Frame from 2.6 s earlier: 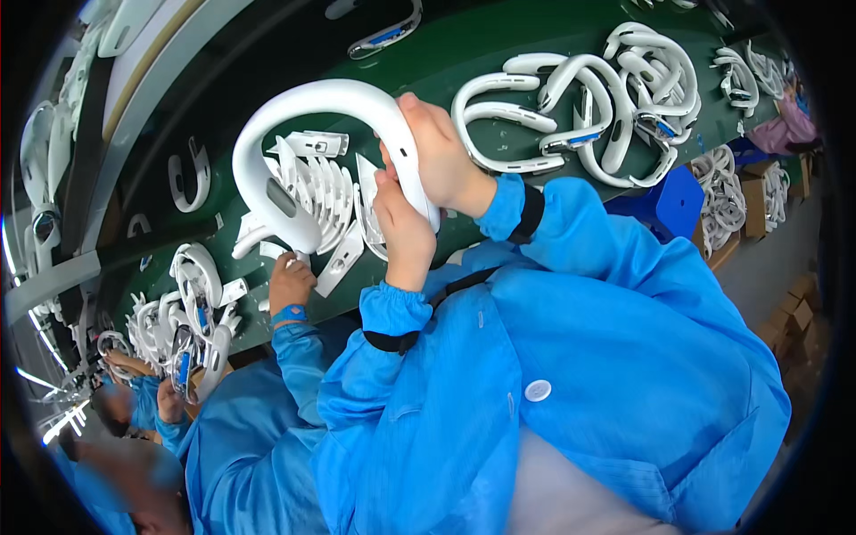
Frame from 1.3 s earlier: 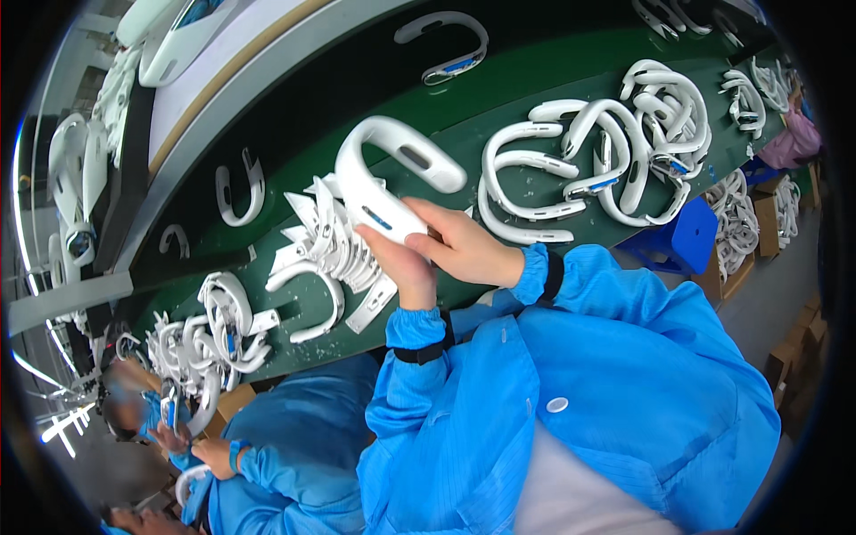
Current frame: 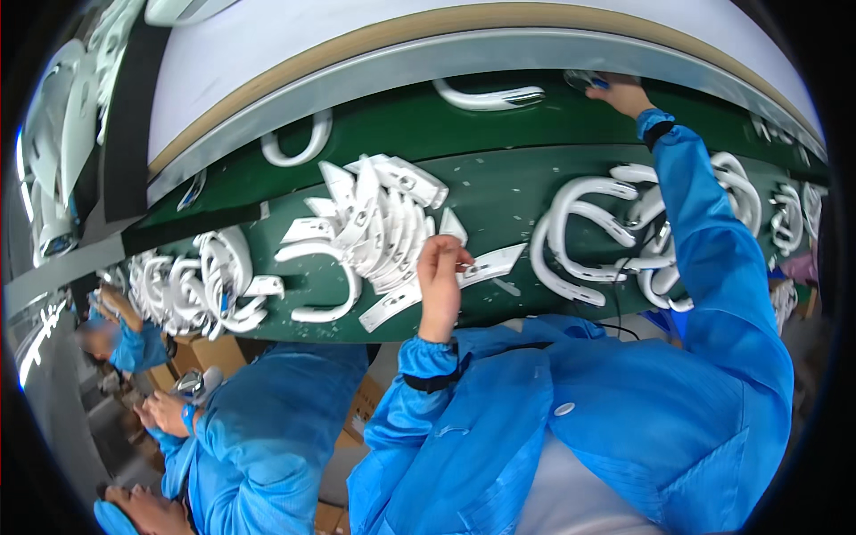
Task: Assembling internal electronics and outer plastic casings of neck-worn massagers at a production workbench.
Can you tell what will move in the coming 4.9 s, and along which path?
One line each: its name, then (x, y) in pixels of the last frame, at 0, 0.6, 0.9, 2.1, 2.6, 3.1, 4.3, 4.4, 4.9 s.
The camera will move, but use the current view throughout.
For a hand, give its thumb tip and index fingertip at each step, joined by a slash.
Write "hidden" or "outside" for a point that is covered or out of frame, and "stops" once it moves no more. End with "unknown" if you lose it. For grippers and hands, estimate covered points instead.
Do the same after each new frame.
white U-shaped neck massager with blue battery: (586, 80) (531, 305) (478, 393) (469, 411) (475, 411) (468, 418) (475, 440) (469, 433) (467, 436)
left hand: (450, 241)/(460, 246) (452, 233)/(499, 207) (379, 294)/(476, 278) (476, 380)/(494, 299) (491, 395)/(508, 304) (484, 399)/(506, 315) (487, 411)/(501, 311) (491, 403)/(499, 309) (487, 401)/(494, 295)
right hand: (593, 91)/(595, 74) (565, 303)/(539, 302) (552, 366)/(547, 353) (526, 342)/(507, 330) (526, 337)/(512, 324) (523, 336)/(506, 328) (522, 342)/(509, 322) (522, 343)/(509, 321) (535, 340)/(534, 331)

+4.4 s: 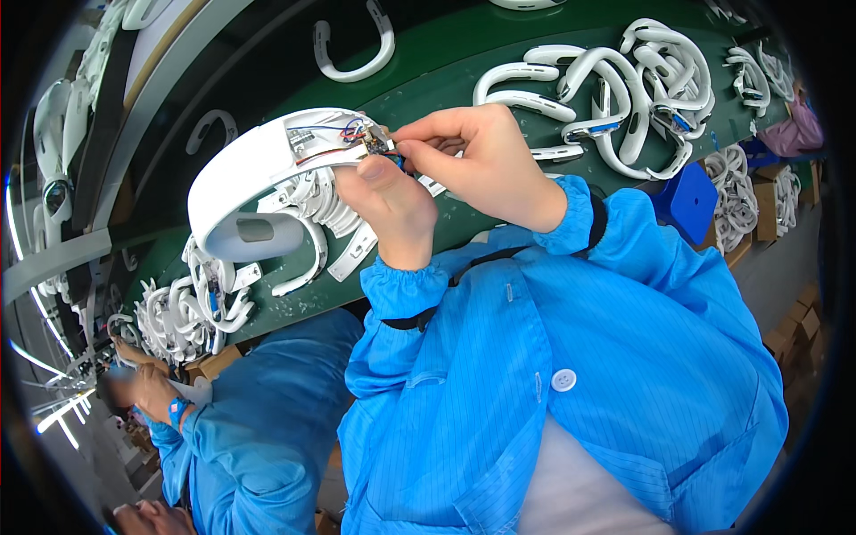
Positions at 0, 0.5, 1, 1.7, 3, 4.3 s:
white U-shaped neck massager with blue battery: (292, 151) (294, 162) (362, 160) (392, 161) (410, 139) (416, 146)
left hand: (354, 171)/(388, 139) (355, 176)/(381, 130) (298, 164)/(371, 123) (333, 139)/(410, 125) (443, 116)/(430, 110) (443, 120)/(433, 116)
right hand: (413, 153)/(396, 140) (426, 146)/(425, 141) (455, 115)/(455, 104) (488, 48)/(451, 34) (493, 52)/(450, 57) (474, 82)/(448, 90)

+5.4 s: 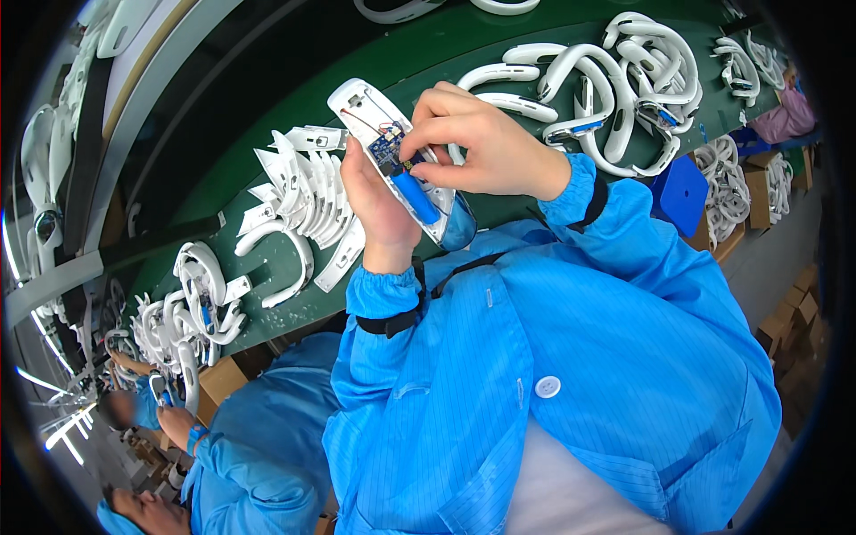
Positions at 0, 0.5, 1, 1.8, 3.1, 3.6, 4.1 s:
white U-shaped neck massager with blue battery: (392, 158) (395, 166) (336, 176) (451, 121) (427, 142) (441, 118) (417, 103)
white plastic cover panel: hidden hidden (415, 183) (418, 186) (406, 182) (413, 165) (364, 189)
left hand: (341, 143)/(403, 117) (347, 146)/(416, 134) (341, 149)/(354, 147) (411, 212)/(393, 190) (371, 163)/(352, 138) (305, 170)/(307, 154) (360, 162)/(322, 137)
right hand: (427, 171)/(412, 155) (461, 80)/(424, 99) (440, 164)/(439, 160) (483, 84)/(438, 115) (429, 188)/(402, 141) (434, 169)/(422, 104) (433, 125)/(396, 123)

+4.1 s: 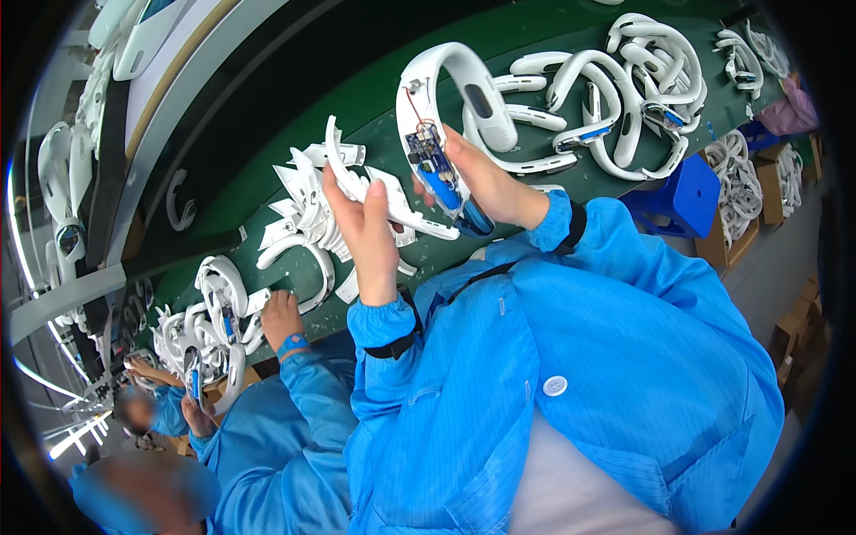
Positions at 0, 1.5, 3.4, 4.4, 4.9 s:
white U-shaped neck massager with blue battery: (428, 120) (394, 135) (389, 136) (386, 144) (391, 155)
white plastic cover panel: (381, 203) (399, 177) (389, 211) (405, 233) (418, 233)
left hand: (376, 179)/(340, 154) (376, 170)/(350, 136) (342, 139)/(380, 178) (335, 155)/(391, 148) (342, 157)/(381, 139)
right hand: (444, 141)/(409, 139) (423, 188)/(385, 158) (427, 259)/(391, 207) (421, 243)/(407, 231) (420, 223)/(396, 223)

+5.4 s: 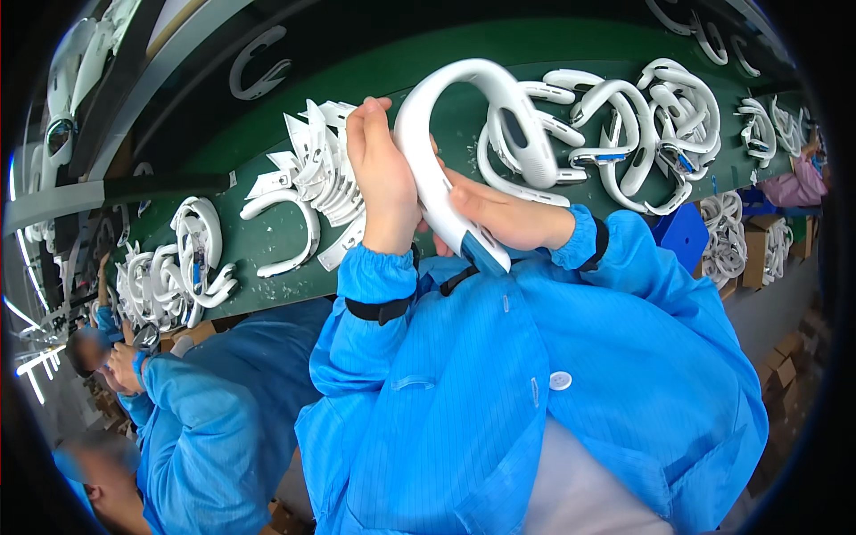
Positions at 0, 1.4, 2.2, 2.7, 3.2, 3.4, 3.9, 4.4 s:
white U-shaped neck massager with blue battery: (425, 114) (464, 35) (404, 57) (393, 29) (440, 49) (434, 28) outside outside
white U-shaped neck massager with blue battery: (498, 123) (498, 123) (498, 123) (498, 123) (498, 123) (498, 123) (498, 123) (504, 101)
white plastic cover panel: (431, 194) (490, 129) (402, 148) (396, 129) (439, 81) (432, 73) hidden hidden
left hand: (368, 102)/(390, 103) (449, 142)/(494, 159) (355, 150)/(422, 135) (364, 139)/(408, 119) (432, 133)/(443, 108) (417, 135)/(427, 124) (398, 203)/(408, 209) (429, 194)/(434, 198)
right hand: (452, 195)/(413, 175) (510, 78)/(459, 99) (469, 132)/(424, 121) (424, 163)/(421, 115) (464, 82)/(435, 81) (456, 91)/(438, 83) (486, 30)/(495, 21) (535, 111)/(531, 92)

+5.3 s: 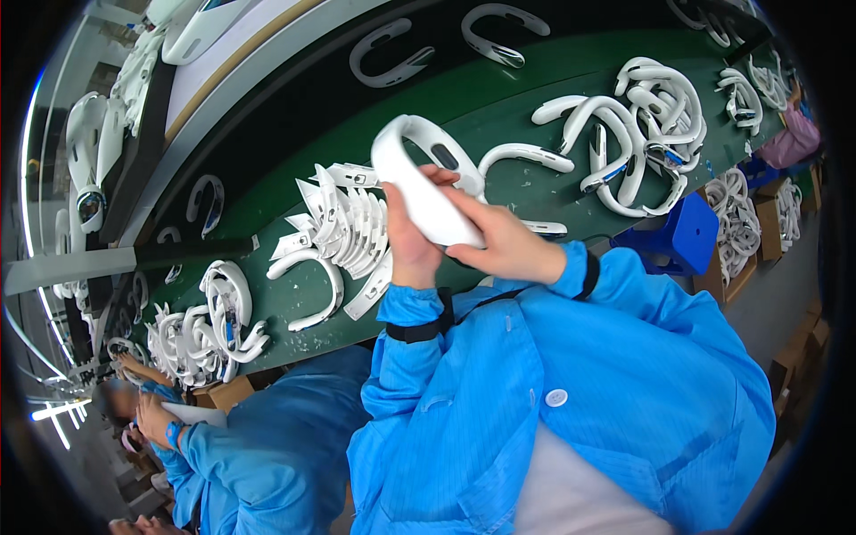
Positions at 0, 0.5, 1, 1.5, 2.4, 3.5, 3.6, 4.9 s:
white U-shaped neck massager with blue battery: (408, 174) (384, 154) (394, 193) (384, 210) (341, 219) (350, 227) (351, 228) (347, 255)
white plastic cover panel: (353, 175) (353, 175) (353, 175) (353, 175) (353, 175) (353, 175) (353, 175) (336, 166)
left hand: (383, 180)/(428, 166) (349, 231)/(354, 199) (332, 214)/(362, 186) (335, 204)/(395, 177) (361, 243)/(407, 190) (313, 238)/(375, 200) (313, 236)/(375, 201) (313, 258)/(371, 235)
right hand: (455, 253)/(437, 188) (527, 192)/(512, 162) (470, 225)/(444, 206) (462, 213)/(453, 207) (430, 223)/(420, 223) (474, 216)/(467, 216) (476, 214)/(465, 216) (371, 174)/(370, 171)

